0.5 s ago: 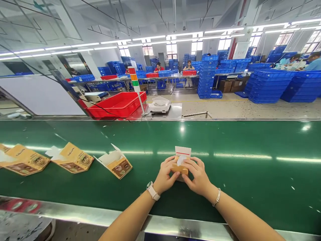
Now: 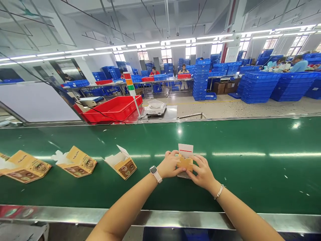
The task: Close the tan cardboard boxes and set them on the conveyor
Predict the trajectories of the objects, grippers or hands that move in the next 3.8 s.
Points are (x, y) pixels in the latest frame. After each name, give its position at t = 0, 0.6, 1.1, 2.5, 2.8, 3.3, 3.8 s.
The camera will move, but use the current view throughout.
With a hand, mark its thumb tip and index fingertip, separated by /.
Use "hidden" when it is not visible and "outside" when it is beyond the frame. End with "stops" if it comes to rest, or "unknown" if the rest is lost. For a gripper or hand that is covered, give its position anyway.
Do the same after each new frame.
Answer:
tan cardboard box: (185, 163) (198, 167) (238, 170) stops
tan cardboard box: (123, 165) (123, 165) (123, 165) (170, 164) (176, 165) (185, 163) (206, 150)
left hand: (185, 170)/(186, 167) (196, 161)/(190, 156) (150, 168)/(132, 161) (171, 159)/(166, 159) (178, 159)/(175, 153) (174, 159)/(170, 155) unknown
right hand: (188, 169)/(186, 167) (196, 161)/(200, 158) (222, 169)/(228, 164) (174, 156)/(178, 163) (179, 158)/(182, 154) (183, 162)/(190, 154) (199, 156)/(200, 149)

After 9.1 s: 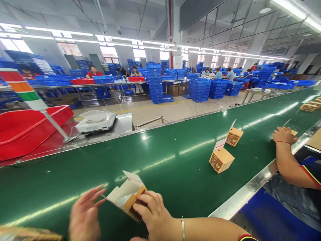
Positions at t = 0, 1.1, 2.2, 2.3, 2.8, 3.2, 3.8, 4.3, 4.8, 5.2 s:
tan cardboard box: (129, 199) (152, 178) (173, 166) stops
tan cardboard box: hidden (73, 219) (121, 193) (122, 193) (144, 184) (152, 180) (220, 152) stops
tan cardboard box: hidden hidden hidden hidden hidden hidden hidden (43, 234) (118, 212) (133, 204)
left hand: (96, 203)/(100, 189) (149, 177)/(142, 169) (121, 198)/(114, 184) (122, 198)/(116, 183) (145, 180)/(149, 184) (151, 172)/(146, 168) (90, 200)/(36, 220) (60, 214)/(50, 194) (146, 207)/(126, 187) (136, 192)/(132, 195)

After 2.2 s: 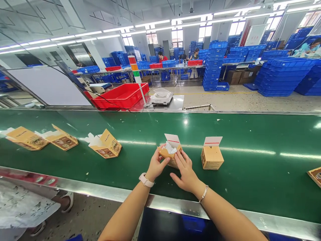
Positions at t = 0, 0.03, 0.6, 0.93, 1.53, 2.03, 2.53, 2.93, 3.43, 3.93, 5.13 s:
tan cardboard box: (171, 153) (172, 153) (187, 156) (193, 157) (298, 166) stops
tan cardboard box: (106, 145) (106, 145) (106, 145) (106, 145) (106, 145) (139, 150) (175, 159) (184, 161) (194, 165) (205, 165) (256, 158)
left hand: (168, 157)/(165, 146) (169, 157)/(166, 146) (185, 155)/(187, 159) (191, 151)/(188, 146) (153, 147)/(134, 143) (140, 147)/(137, 135) (182, 173)/(172, 152) (178, 159)/(174, 159) (190, 156)/(187, 151) (193, 152)/(191, 152) (177, 153)/(173, 153)
right hand: (173, 173)/(174, 154) (173, 172)/(175, 154) (187, 156)/(185, 159) (194, 153)/(199, 149) (201, 160)/(211, 154) (188, 162)/(186, 159) (173, 171)/(174, 155) (178, 162)/(174, 156) (192, 158)/(196, 148) (204, 151)/(208, 143) (209, 195)/(212, 183)

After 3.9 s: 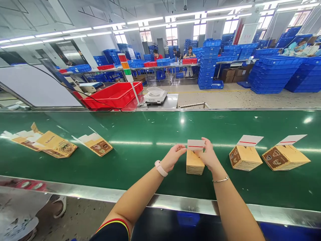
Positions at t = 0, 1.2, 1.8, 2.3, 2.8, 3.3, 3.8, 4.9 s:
tan cardboard box: (195, 160) (238, 150) stops
tan cardboard box: (98, 145) (98, 145) (98, 145) (135, 140) (174, 147) (187, 152) (196, 151) (240, 151)
left hand: (186, 149)/(185, 149) (170, 150)/(167, 151) (164, 146)/(162, 147) (145, 135)/(122, 131) (180, 153)/(173, 141) (187, 146)/(182, 143) (193, 145)/(189, 143) (179, 157)/(174, 160)
right hand: (197, 148)/(201, 139) (202, 190)/(205, 178) (218, 173)/(223, 165) (184, 166)/(180, 158) (179, 161)/(182, 143) (190, 146)/(193, 149) (203, 145)/(209, 139) (189, 168)/(186, 165)

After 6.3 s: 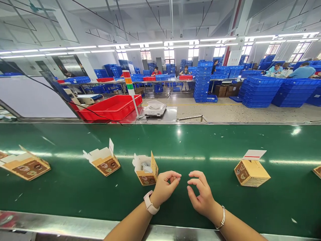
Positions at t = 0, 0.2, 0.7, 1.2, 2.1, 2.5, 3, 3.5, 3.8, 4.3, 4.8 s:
tan cardboard box: (146, 171) (146, 171) (146, 171) (168, 170) (188, 174) (194, 176) (203, 176) (216, 176) stops
tan cardboard box: (105, 161) (105, 161) (105, 161) (105, 161) (105, 161) (105, 161) (105, 161) (105, 161) (163, 173) (181, 165) (191, 166)
left hand: (181, 177)/(181, 180) (178, 180)/(177, 186) (147, 179)/(147, 183) (158, 156)/(160, 153) (183, 169)/(178, 176) (192, 170)/(189, 164) (204, 171)/(201, 167) (137, 161)/(130, 163) (151, 152)/(155, 152) (179, 168)/(181, 163) (189, 164)/(188, 154)
right hand: (191, 186)/(188, 185) (191, 186)/(188, 185) (193, 182)/(190, 183) (181, 202)/(177, 185) (187, 178)/(186, 179) (197, 170)/(207, 163) (207, 171)/(223, 164) (180, 195)/(177, 184) (173, 216)/(164, 209) (184, 176)/(186, 163) unknown

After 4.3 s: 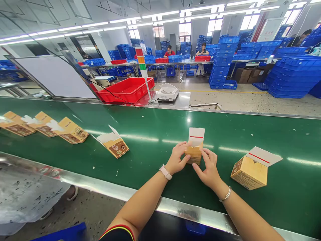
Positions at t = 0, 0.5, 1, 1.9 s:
tan cardboard box: (193, 153) (203, 154) (212, 156) (232, 159)
tan cardboard box: (115, 145) (115, 145) (115, 145) (172, 144)
left hand: (190, 155)/(192, 150) (200, 152)/(200, 142) (210, 150)/(209, 143) (174, 154)/(162, 139)

